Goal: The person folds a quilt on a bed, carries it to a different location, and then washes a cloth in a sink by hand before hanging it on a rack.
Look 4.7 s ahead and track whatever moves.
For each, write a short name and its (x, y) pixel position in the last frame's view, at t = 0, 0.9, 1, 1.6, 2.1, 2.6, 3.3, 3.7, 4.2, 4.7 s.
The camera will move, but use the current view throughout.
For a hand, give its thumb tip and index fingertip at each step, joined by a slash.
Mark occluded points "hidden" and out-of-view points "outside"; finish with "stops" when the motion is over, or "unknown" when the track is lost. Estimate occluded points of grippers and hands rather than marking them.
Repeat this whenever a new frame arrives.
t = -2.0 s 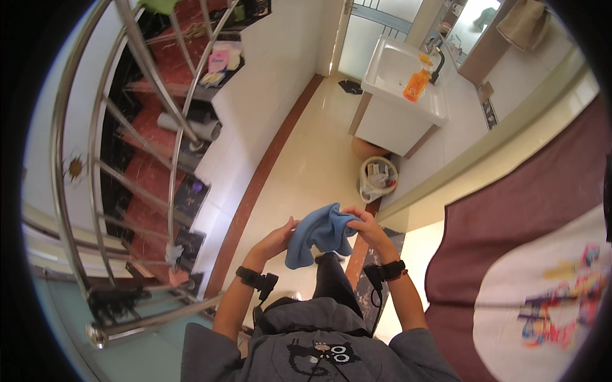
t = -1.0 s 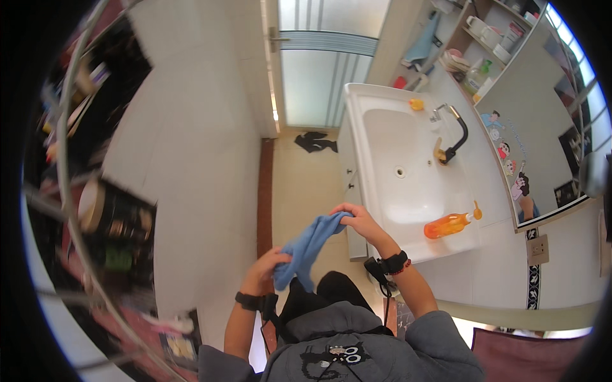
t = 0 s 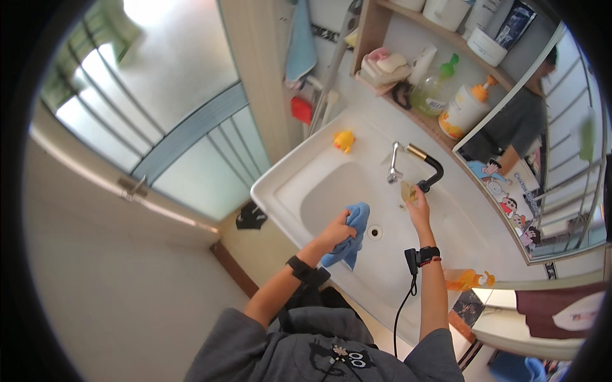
blue cloth: (352, 234) (366, 180) (371, 178) (373, 179) (372, 180) (366, 189) (368, 177) (366, 173) (365, 163) (357, 151)
gold faucet lever: (408, 191) (409, 181) (409, 179) (411, 174) stops
left hand: (355, 234)/(360, 214) (368, 180)/(377, 167) (371, 179)/(381, 166) (373, 179)/(387, 163) (370, 181)/(386, 166) (367, 182)/(378, 176) (357, 151)/(360, 145) (358, 141)/(358, 139) (358, 117)/(358, 119) (344, 100)/(346, 101)
right hand: (408, 202)/(415, 187) (403, 187)/(411, 174) (406, 187)/(412, 173) (404, 187)/(412, 174) (404, 192)/(412, 184) (382, 189)/(381, 183) (398, 186)/(403, 185) (393, 187)/(400, 188) (389, 181)/(394, 183) (388, 175)/(394, 176)

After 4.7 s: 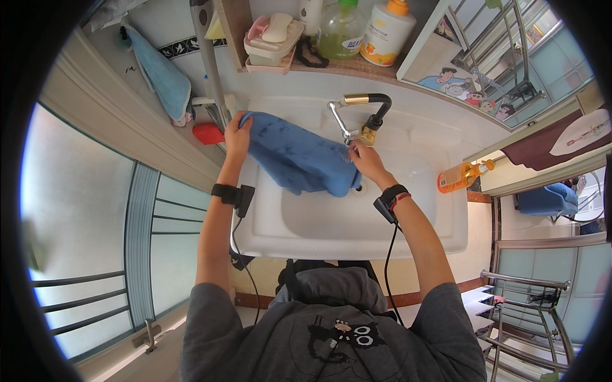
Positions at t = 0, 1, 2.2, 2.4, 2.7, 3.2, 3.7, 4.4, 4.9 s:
blue cloth: (301, 157) (302, 174) (308, 174) (314, 171) (319, 174) (316, 173) (314, 176) (317, 167) (315, 171)
left hand: (250, 116)/(252, 115) (259, 158)/(248, 160) (332, 156)/(326, 152) (328, 155)/(323, 150) (343, 166)/(338, 145) (348, 149)/(340, 158) (332, 161)/(328, 148) (323, 148)/(317, 146) (347, 172)/(349, 165)
right hand: (347, 155)/(352, 150) (354, 179)/(352, 171) (344, 151)/(345, 143) (353, 147)/(349, 138) (353, 149)/(346, 141) (351, 166)/(347, 157) (351, 179)/(349, 176) (358, 154)/(358, 150) (355, 153)/(347, 145)

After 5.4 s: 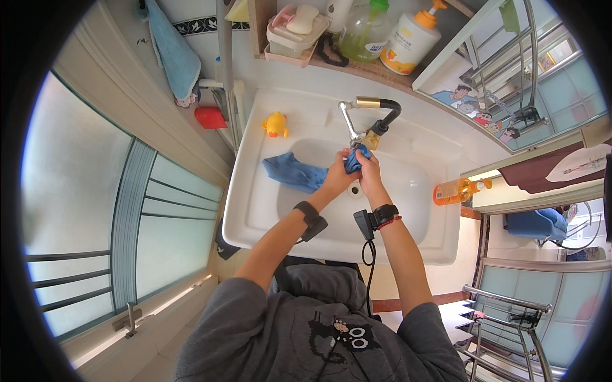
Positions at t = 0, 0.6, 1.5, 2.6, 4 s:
blue cloth: (316, 174) (336, 160) (337, 175) (327, 159) (334, 158)
left hand: (360, 174)/(348, 153) (326, 168)/(332, 163) (338, 147)/(340, 150) (308, 162)/(309, 145) (321, 145)/(335, 147)
right hand: (358, 150)/(353, 148) (372, 146)/(362, 142) (347, 148)/(351, 151) (361, 154)/(363, 148) (347, 157)/(348, 149)

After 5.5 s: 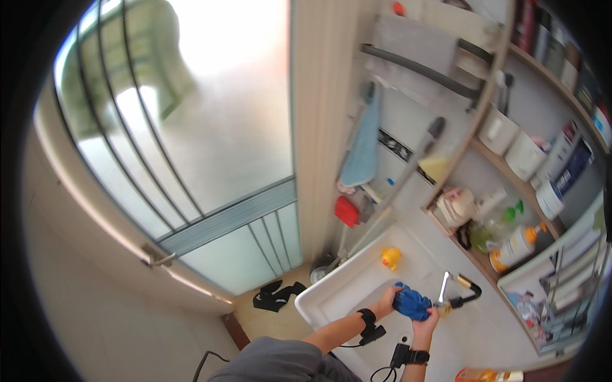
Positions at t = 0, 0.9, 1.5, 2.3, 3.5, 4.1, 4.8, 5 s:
blue cloth: (412, 302) (420, 301) (410, 281) (425, 295) (437, 289) (442, 286) (430, 291) (429, 288)
left hand: (398, 287)/(402, 288) (430, 286)/(423, 292) (407, 258)/(412, 261) (425, 287)/(428, 277) (443, 276)/(449, 283) (449, 273)/(443, 278) (427, 267)/(434, 278) (433, 269)/(436, 281)
right hand: (424, 307)/(423, 298) (434, 295)/(429, 298) (414, 292)/(416, 284) (439, 296)/(433, 297) (456, 283)/(453, 285) (461, 286)/(456, 289) (450, 292)/(445, 288) (445, 290)/(440, 286)

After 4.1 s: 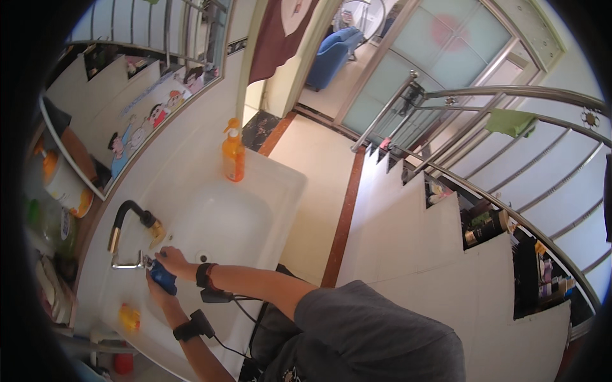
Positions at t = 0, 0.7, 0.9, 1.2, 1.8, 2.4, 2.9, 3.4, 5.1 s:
blue cloth: (163, 277) (172, 303) (169, 306) (172, 306) (175, 308) (174, 310) (189, 311) (181, 298) (267, 342)
gold faucet lever: (156, 234) (156, 234) (156, 234) (156, 234) (156, 234) (156, 234) (156, 234) (177, 258) hidden
left hand: (146, 271)/(155, 271) (150, 316)/(156, 301) (148, 311)/(158, 297) (153, 305)/(164, 297) (161, 309)/(173, 311) (163, 311)/(168, 305) (173, 314)/(182, 313) (207, 355)/(211, 355) outside
right hand: (156, 254)/(161, 257) (164, 276)/(162, 281) (164, 285)/(163, 289) (161, 306)/(161, 289) (160, 303)/(164, 295) (166, 310)/(166, 297) (177, 301)/(181, 301) (172, 287)/(171, 284) (249, 354)/(248, 348)

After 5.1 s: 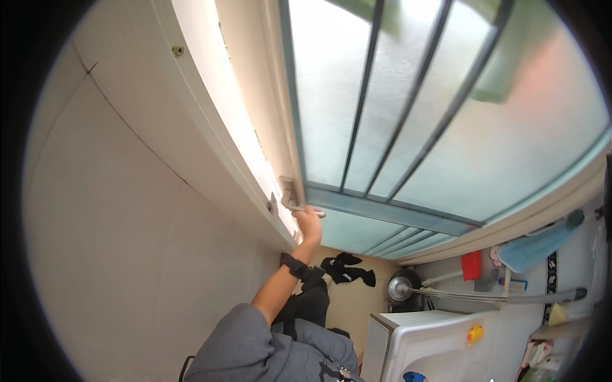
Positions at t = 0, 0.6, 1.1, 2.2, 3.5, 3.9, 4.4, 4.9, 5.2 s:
blue cloth: (414, 377) (415, 373) (414, 368) (451, 364) (455, 371) (454, 374) (454, 376) (457, 374) (468, 377)
frosted glass door: (402, 196) (406, 182) (410, 160) (452, 155) stops
left hand: (308, 204)/(307, 209) (321, 158)/(319, 163) (345, 123)/(345, 129) (454, 345)/(471, 328) (462, 364)/(458, 371) (464, 365)/(458, 373) (459, 364)/(453, 373) (463, 369)/(460, 365) (473, 368)/(469, 371)
right hand: (427, 364)/(425, 363) (425, 349)/(423, 349) (425, 344)/(422, 346) (458, 376)/(453, 372) (464, 365)/(466, 365) (461, 369)/(462, 370) (463, 373)/(464, 375) (472, 377)/(460, 377) outside

